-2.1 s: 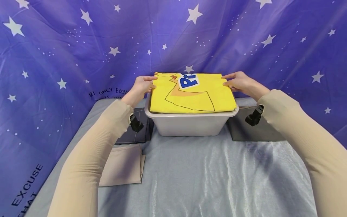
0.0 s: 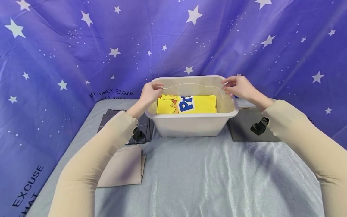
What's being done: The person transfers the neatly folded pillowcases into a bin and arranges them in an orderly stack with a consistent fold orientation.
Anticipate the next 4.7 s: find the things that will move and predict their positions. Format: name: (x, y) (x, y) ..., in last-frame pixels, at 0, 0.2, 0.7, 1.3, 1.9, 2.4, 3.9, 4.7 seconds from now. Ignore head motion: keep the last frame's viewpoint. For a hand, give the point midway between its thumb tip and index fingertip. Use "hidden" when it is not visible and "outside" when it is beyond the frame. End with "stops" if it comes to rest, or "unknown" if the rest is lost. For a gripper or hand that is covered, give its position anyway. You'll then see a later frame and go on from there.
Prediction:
left hand: (164, 87) (167, 88) (170, 92) (173, 99) (183, 111) (200, 123) (232, 143) (239, 139)
right hand: (226, 86) (227, 87) (233, 91) (242, 96) (251, 107) (256, 114) (275, 126) (278, 124)

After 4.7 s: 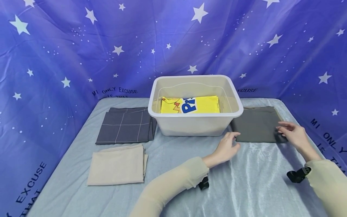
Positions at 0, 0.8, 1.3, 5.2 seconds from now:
olive-gray pillowcase: (257, 124) (257, 124) (257, 124) (267, 132)
left hand: (243, 139) (244, 132) (242, 128) (249, 135)
right hand: (282, 125) (285, 120) (286, 120) (292, 122)

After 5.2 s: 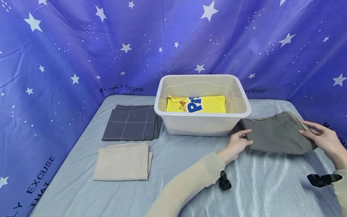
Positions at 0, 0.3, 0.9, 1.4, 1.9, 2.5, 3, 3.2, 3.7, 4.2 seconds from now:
olive-gray pillowcase: (277, 134) (280, 137) (288, 141) (294, 139) (296, 135) (293, 129) (284, 125) (279, 123) (266, 119) (254, 117)
left hand: (257, 137) (258, 139) (263, 140) (267, 137) (270, 134) (265, 130) (255, 127) (250, 127) (238, 124) (223, 122)
right hand: (303, 125) (307, 129) (320, 134) (330, 135) (335, 136) (335, 131) (325, 127) (319, 124) (306, 118) (293, 114)

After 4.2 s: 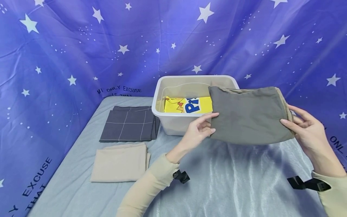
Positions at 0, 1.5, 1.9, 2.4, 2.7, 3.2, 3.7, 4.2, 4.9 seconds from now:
olive-gray pillowcase: (250, 116) (216, 105) (212, 100) (208, 94) (206, 92) (203, 91) (201, 92) (195, 106) (195, 106)
left hand: (220, 122) (187, 111) (183, 105) (179, 97) (178, 94) (177, 92) (176, 92) (173, 92) (167, 96)
right hand: (288, 113) (249, 99) (244, 94) (238, 87) (235, 84) (231, 84) (229, 85) (229, 90) (225, 95)

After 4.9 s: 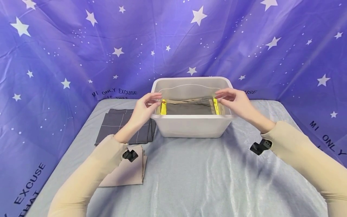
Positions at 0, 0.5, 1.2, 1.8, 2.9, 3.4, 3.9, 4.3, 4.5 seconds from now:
left hand: (162, 98) (157, 105) (147, 116) (131, 124) (109, 141) (102, 146) (96, 152) (92, 156) (91, 156)
right hand: (220, 96) (215, 104) (207, 115) (195, 124) (171, 139) (163, 145) (157, 151) (152, 154) (151, 155)

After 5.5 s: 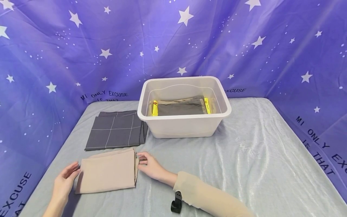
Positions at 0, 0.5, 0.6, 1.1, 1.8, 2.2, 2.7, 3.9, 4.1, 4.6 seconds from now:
beige pillowcase: (107, 172) (107, 172) (107, 172) (107, 172) (107, 172) (107, 172) (108, 172) (106, 166) (107, 164) (108, 160)
right hand: (138, 162) (138, 162) (138, 162) (135, 164) (131, 168) (133, 169) (134, 166) (135, 158) (135, 156) (138, 151)

